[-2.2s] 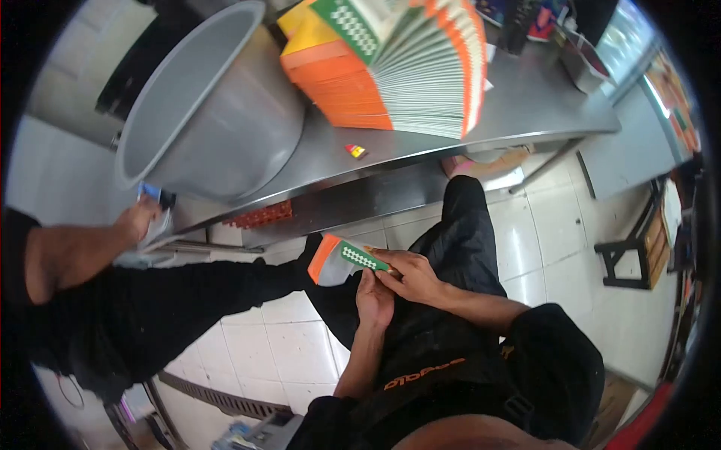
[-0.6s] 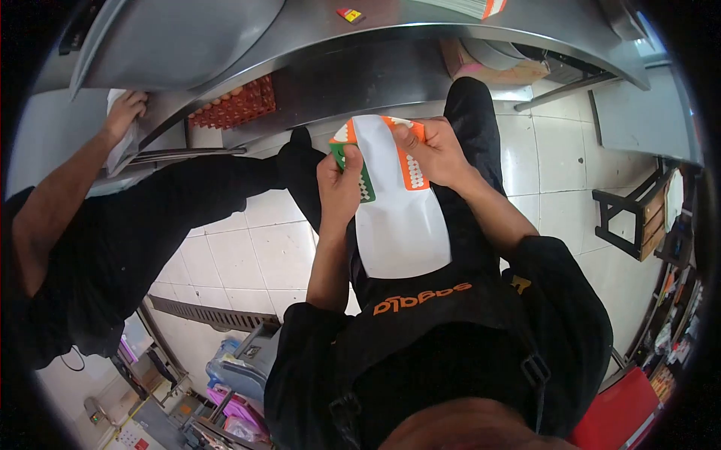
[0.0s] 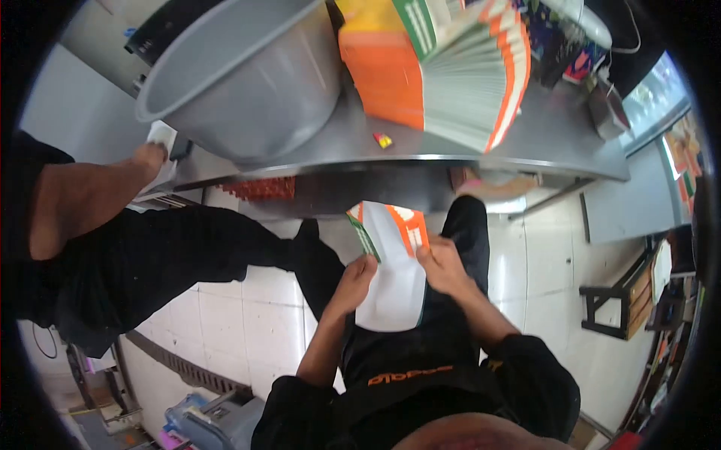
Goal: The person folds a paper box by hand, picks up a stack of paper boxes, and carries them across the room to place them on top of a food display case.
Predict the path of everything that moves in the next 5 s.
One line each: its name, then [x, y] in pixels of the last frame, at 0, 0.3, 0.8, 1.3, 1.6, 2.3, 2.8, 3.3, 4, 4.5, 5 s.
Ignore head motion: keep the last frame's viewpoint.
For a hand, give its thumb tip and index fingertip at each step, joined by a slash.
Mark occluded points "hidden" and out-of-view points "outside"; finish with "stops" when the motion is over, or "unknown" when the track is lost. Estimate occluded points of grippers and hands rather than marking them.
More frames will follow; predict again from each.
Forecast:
single orange, green and white paper box: [391, 261] [382, 242] [351, 228] outside [403, 14] [407, 34] [433, 39] [443, 47] [439, 36] [443, 46] [499, 70]
large stack of orange paper boxes: [434, 77] [434, 77] [434, 77] [450, 81] [450, 85] [437, 85] [434, 80] [447, 94] [442, 87] [446, 96] [505, 117]
left hand: [371, 254]/[377, 260] [361, 258]/[356, 262] [363, 280]/[345, 223] [392, 44]/outside [433, 46]/outside [423, 62]/[369, 30] [374, 36]/[369, 43] [384, 52]/[382, 52] [384, 51]/[378, 50] [398, 69]/[388, 70] [459, 92]/[452, 85]
right hand: [417, 244]/[419, 254] [397, 263]/[390, 257] [423, 238]/[407, 174] [471, 3]/outside [506, 42]/[516, 36] [514, 79]/[514, 68] [520, 85]/[512, 84] [538, 102]/[517, 100] [537, 81]/[517, 82] [545, 99]/[525, 102] [573, 172]/[553, 157]

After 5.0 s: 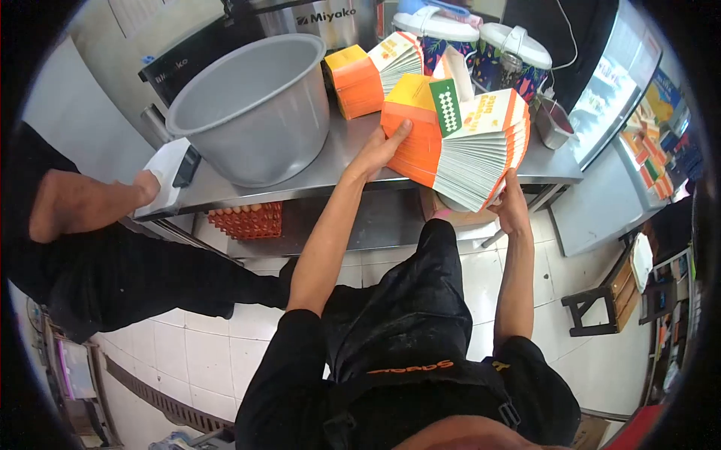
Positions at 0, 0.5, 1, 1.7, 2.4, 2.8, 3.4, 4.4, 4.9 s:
large stack of orange paper boxes: [453, 141] [454, 137] [404, 30] [372, 27] [358, 18] [349, 11] [370, 26] [385, 33] [384, 43]
left hand: [410, 121]/[409, 120] [407, 120]/[402, 116] [367, 12]/[342, 13] [357, 12]/[312, 18] unknown
right hand: [510, 170]/[497, 166] [519, 163]/[506, 152] [473, 21]/[456, 17] [426, 4]/[414, 12] unknown

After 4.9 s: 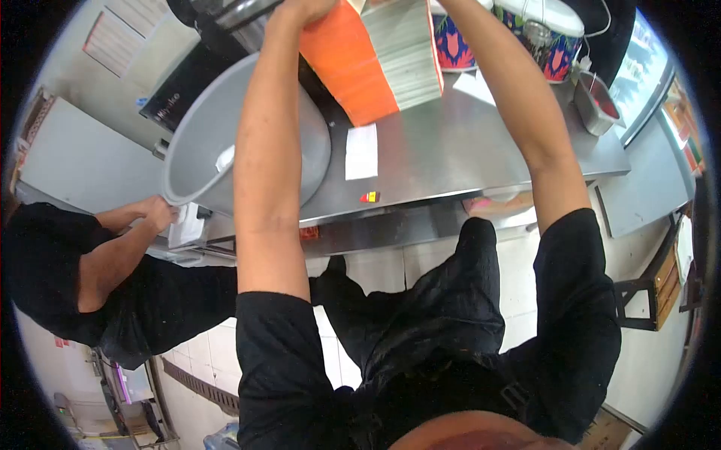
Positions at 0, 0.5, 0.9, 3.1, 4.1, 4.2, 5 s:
large stack of orange paper boxes: [371, 39] [375, 48] [377, 55] hidden [445, 121] [462, 128] [466, 105]

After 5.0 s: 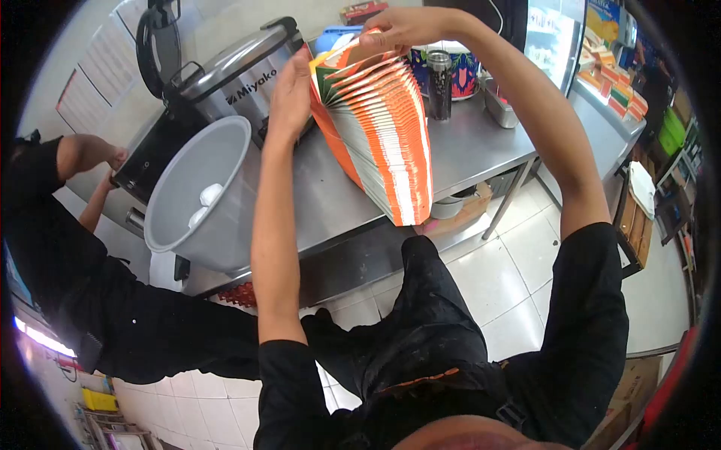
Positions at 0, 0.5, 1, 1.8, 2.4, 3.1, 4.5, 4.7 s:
large stack of orange paper boxes: [377, 129] [394, 134] [383, 123] [375, 142] [376, 137] [370, 147] hidden [396, 192]
left hand: [316, 64]/[308, 54] [398, 102]/[385, 82] [403, 135]/[401, 117] [325, 95]/[316, 78] [338, 87]/[330, 71] [349, 128]/[350, 107] unknown
right hand: [360, 45]/[368, 48] [353, 39]/[372, 46] [349, 38]/[367, 51] [371, 68]/[387, 62] [368, 48]/[378, 54] [355, 112]/[373, 80] unknown

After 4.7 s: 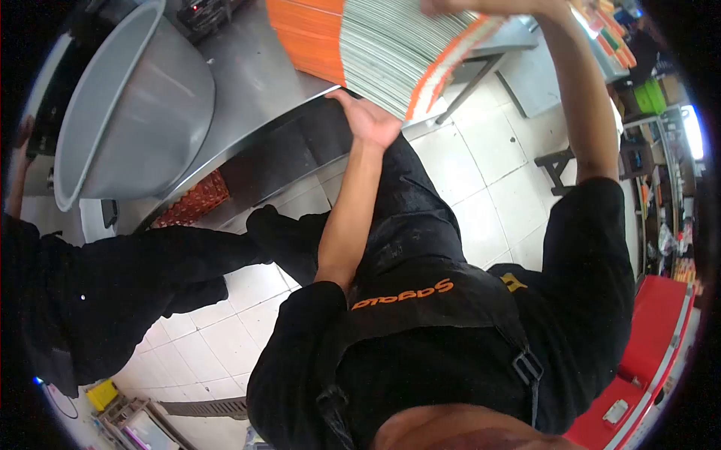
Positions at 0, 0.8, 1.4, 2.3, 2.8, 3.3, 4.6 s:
large stack of orange paper boxes: [377, 51] [589, 7] hidden hidden hidden [690, 292] hidden
left hand: [326, 89]/[378, 60] outside/[510, 24] [671, 133]/[671, 164] unknown

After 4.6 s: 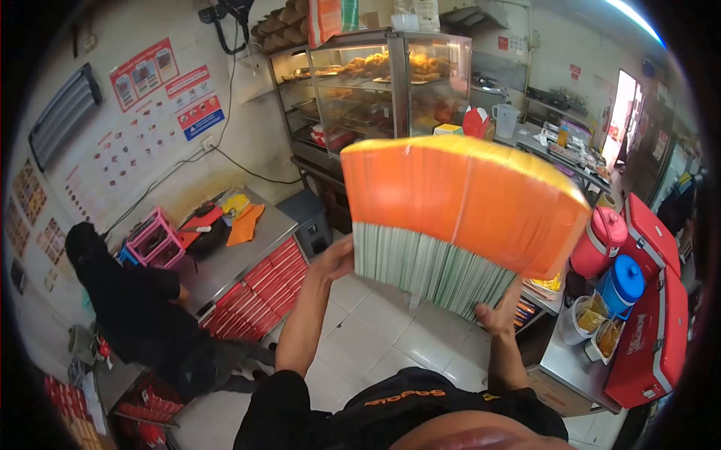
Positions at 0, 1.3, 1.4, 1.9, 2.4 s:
large stack of orange paper boxes: [456, 223] [342, 6] [341, 8] [340, 8] [333, 12]
left hand: [346, 242]/[376, 228] [325, 21]/[346, 17] [327, 22]/[346, 18] [326, 23]/[339, 19] [315, 33]/[335, 28]
right hand: [476, 309]/[504, 251] outside outside outside outside

